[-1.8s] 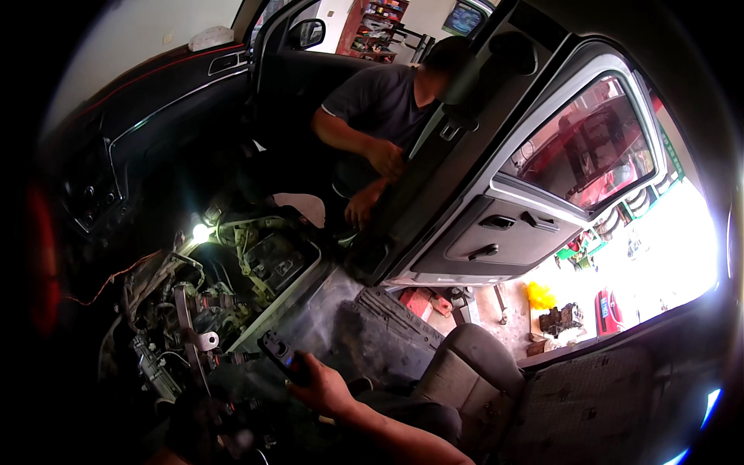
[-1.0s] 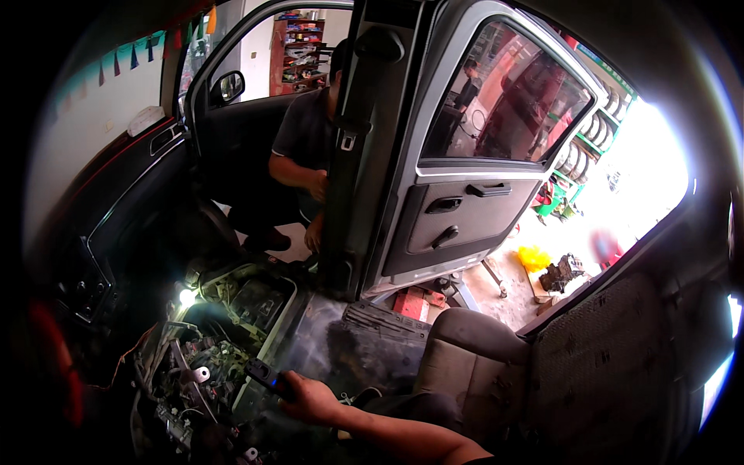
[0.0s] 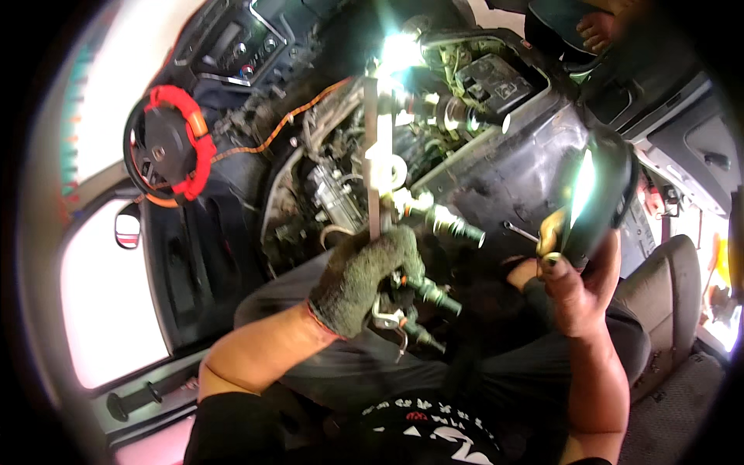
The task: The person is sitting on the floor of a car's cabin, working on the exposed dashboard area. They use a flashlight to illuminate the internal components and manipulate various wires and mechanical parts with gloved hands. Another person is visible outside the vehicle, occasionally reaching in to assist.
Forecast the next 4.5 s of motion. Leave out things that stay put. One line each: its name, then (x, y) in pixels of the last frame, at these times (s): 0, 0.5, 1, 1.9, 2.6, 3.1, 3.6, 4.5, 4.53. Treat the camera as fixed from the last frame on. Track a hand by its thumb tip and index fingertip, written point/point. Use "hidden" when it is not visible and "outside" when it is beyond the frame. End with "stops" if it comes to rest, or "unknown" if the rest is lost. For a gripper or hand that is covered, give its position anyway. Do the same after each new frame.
metal fuel rail with injectors: (384, 221) (405, 215) (402, 216) (402, 222) (404, 217) (397, 201) (398, 207) (406, 205) (406, 207)
black handheld flashlight: (595, 198) (601, 189) (586, 201) (577, 210) (578, 210) (555, 223) (575, 213) (580, 204) (580, 203)
left hand: (400, 240)/(412, 259) (417, 231)/(424, 256) (408, 246)/(426, 242) (404, 231)/(436, 235) (410, 230)/(433, 240) (413, 235)/(425, 243) (403, 223)/(425, 244) (407, 232)/(428, 243) (406, 229)/(428, 240)
right hand: (552, 261)/(570, 201) (577, 277)/(603, 189) (567, 298)/(599, 201) (562, 297)/(600, 205) (561, 302)/(597, 205) (543, 314)/(583, 212) (561, 306)/(590, 209) (563, 275)/(599, 203) (564, 271)/(599, 203)

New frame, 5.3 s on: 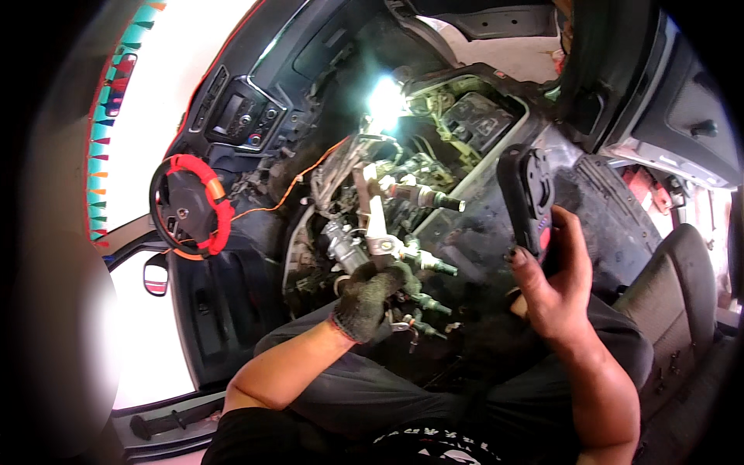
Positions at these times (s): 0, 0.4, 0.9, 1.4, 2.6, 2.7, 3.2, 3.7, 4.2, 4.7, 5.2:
metal fuel rail with injectors: (385, 256) (384, 241) (371, 229) (372, 233) (399, 269) (393, 267) (392, 253) (388, 254) (382, 259) (337, 217) (325, 229)
black handheld flashlight: (527, 203) (541, 188) (524, 183) (519, 181) (537, 231) (550, 217) (575, 200) (542, 215) (558, 218) (555, 197) (556, 193)
left hand: (401, 273)/(408, 277) (400, 255)/(408, 254) (379, 239)/(395, 251) (383, 245)/(396, 260) (411, 296)/(425, 292) (416, 294)/(426, 292) (424, 311)/(424, 276) (409, 314)/(422, 280) (409, 307)/(416, 278) (360, 218)/(378, 220) (351, 236)/(359, 215)
right hand: (513, 253)/(537, 205) (526, 223)/(540, 199) (512, 218)/(522, 199) (508, 216)/(521, 195) (518, 281)/(510, 218) (509, 291)/(521, 217) (529, 262)/(558, 204) (512, 274)/(539, 214) (517, 263)/(538, 223) (523, 236)/(539, 217) (534, 208)/(543, 200)

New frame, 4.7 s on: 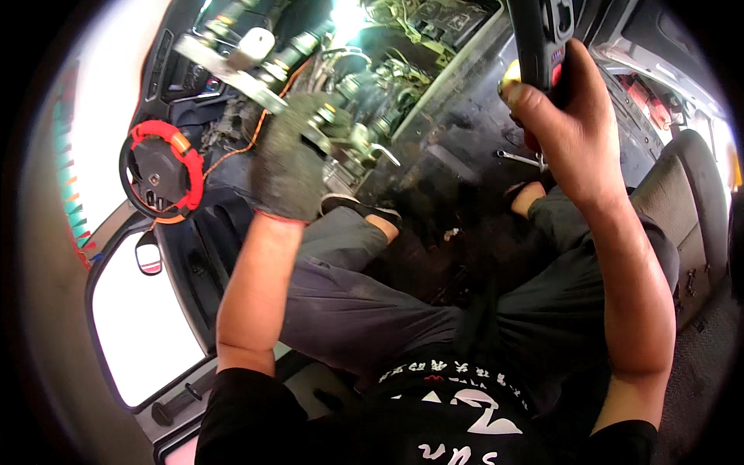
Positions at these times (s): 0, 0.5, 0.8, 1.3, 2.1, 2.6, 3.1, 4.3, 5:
metal fuel rail with injectors: (285, 110) (272, 127) (251, 136) (255, 143) (266, 157) (247, 146) (259, 146) (299, 147) (425, 70)
black handheld flashlight: (541, 41) (541, 47) (541, 42) (527, 52) (520, 16) (664, 199) (659, 196) hidden (651, 205)
left hand: (310, 105)/(334, 104) (301, 125)/(310, 103) (265, 130)/(269, 112) (237, 114)/(253, 113) (230, 132)/(257, 123) (232, 127)/(262, 113) (243, 114)/(272, 111) (350, 195)/(338, 124) (426, 194)/(399, 188)
right hand: (510, 86)/(526, 67) (519, 62)/(529, 59) (515, 64)/(526, 64) (516, 77)/(524, 71) (513, 61)/(530, 38) (665, 213)/(676, 197) (675, 232)/(682, 211) (304, 160)/(297, 84) (432, 27)/(435, 5)

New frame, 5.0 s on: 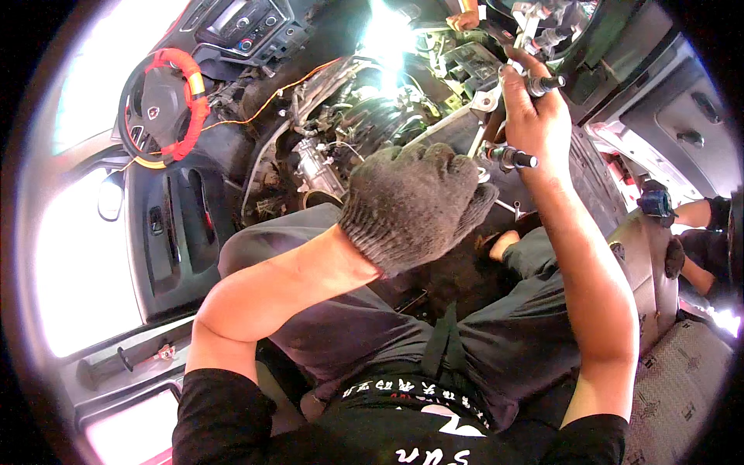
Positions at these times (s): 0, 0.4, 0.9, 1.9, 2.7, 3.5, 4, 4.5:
metal fuel rail with injectors: (500, 99) (514, 93) (520, 105) (424, 159) (354, 138) (386, 136) (405, 122) (416, 140)
left hand: (478, 185)/(457, 176) (431, 210)/(442, 159) (468, 194)/(468, 171) (423, 105)/(430, 105) (361, 71)/(374, 81) (367, 103)/(398, 101) (386, 94)/(409, 106) (397, 93)/(428, 103)
right hand: (509, 72)/(512, 57) (528, 71)/(529, 56) (527, 79)/(534, 65) (431, 173)/(442, 133) (454, 173)/(458, 129) (490, 165)/(478, 137) (482, 165)/(471, 146) (488, 156)/(472, 140)

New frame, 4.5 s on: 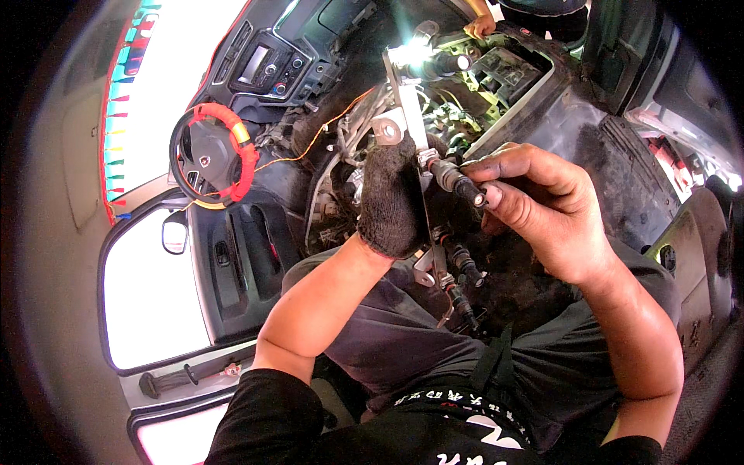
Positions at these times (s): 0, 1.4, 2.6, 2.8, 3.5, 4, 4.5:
metal fuel rail with injectors: (423, 186) (435, 165) (497, 180) (498, 179) (470, 149) (404, 161) (387, 161)
left hand: (404, 140)/(434, 144) (404, 121)/(433, 135) (546, 163)/(549, 123) (548, 163)/(550, 118) (489, 150)/(488, 131) (389, 120)/(402, 118) (393, 119)/(403, 115)
right hand: (486, 195)/(473, 179) (484, 211)/(479, 196) (547, 170)/(554, 119) (548, 165)/(556, 111) (574, 86)/(567, 82) (539, 79)/(557, 58) (687, 159)/(697, 156)

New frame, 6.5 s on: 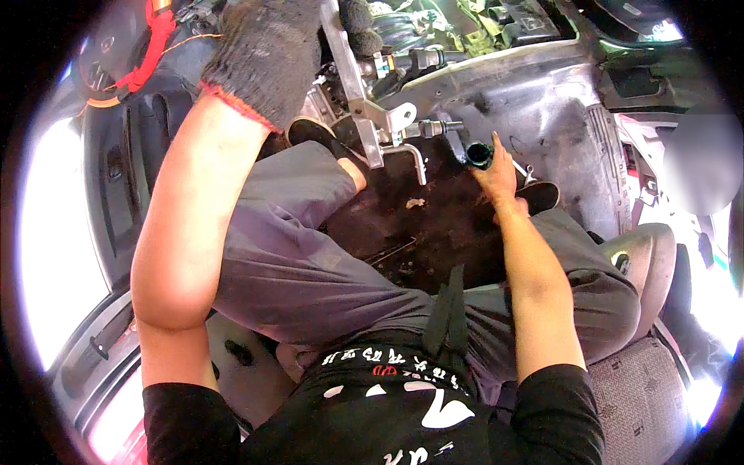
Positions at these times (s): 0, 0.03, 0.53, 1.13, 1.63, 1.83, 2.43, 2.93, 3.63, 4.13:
metal fuel rail with injectors: (339, 49) (333, 54) (302, 70) (426, 81) (467, 65) (467, 57) (401, 32) (394, 46) (380, 52) (414, 52)
small blue plastic cup: (478, 155) (478, 158) (471, 203) (489, 211) stops
left hand: outside outside outside outside/(458, 22) (482, 37)/(481, 38) (488, 32)/(487, 37) outside outside outside outside
right hand: (476, 172)/(499, 137) (477, 177)/(502, 144) (489, 204)/(494, 178) (544, 132)/(551, 114) (562, 127)/(565, 114) (553, 128)/(556, 116) (590, 118)/(592, 104) (611, 113)/(609, 97) (608, 121)/(606, 108) (603, 125)/(604, 112)

